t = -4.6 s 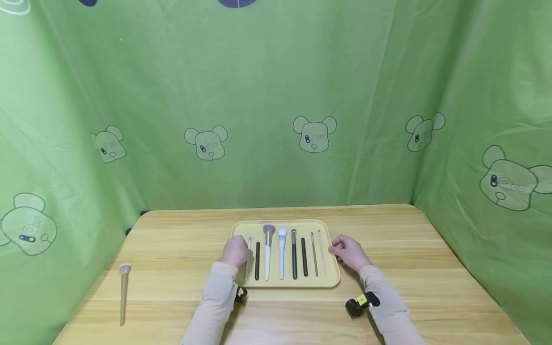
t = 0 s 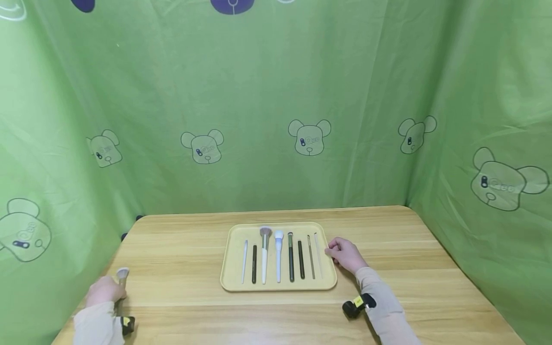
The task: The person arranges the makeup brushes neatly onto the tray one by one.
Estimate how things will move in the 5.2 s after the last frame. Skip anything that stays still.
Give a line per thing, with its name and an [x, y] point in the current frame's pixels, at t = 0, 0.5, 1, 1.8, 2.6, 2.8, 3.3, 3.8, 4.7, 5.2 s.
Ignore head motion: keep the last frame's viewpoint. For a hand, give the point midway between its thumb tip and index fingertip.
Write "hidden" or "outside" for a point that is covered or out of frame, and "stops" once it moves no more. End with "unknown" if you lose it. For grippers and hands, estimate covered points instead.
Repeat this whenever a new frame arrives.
beige-handled makeup brush with gray bristles: hidden hidden hidden [173, 266] [209, 251] [219, 250] [232, 253] [234, 255] stops

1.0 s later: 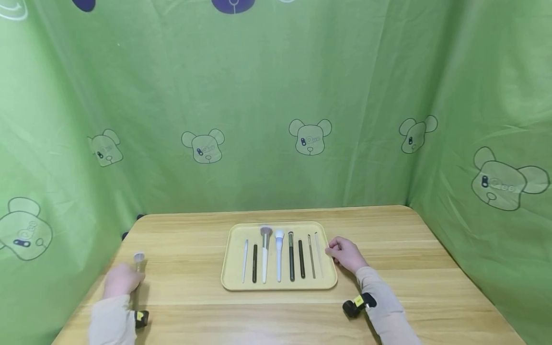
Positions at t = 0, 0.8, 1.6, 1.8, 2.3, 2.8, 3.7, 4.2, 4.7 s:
beige-handled makeup brush with gray bristles: hidden [174, 265] [210, 250] [219, 249] [233, 252] stops

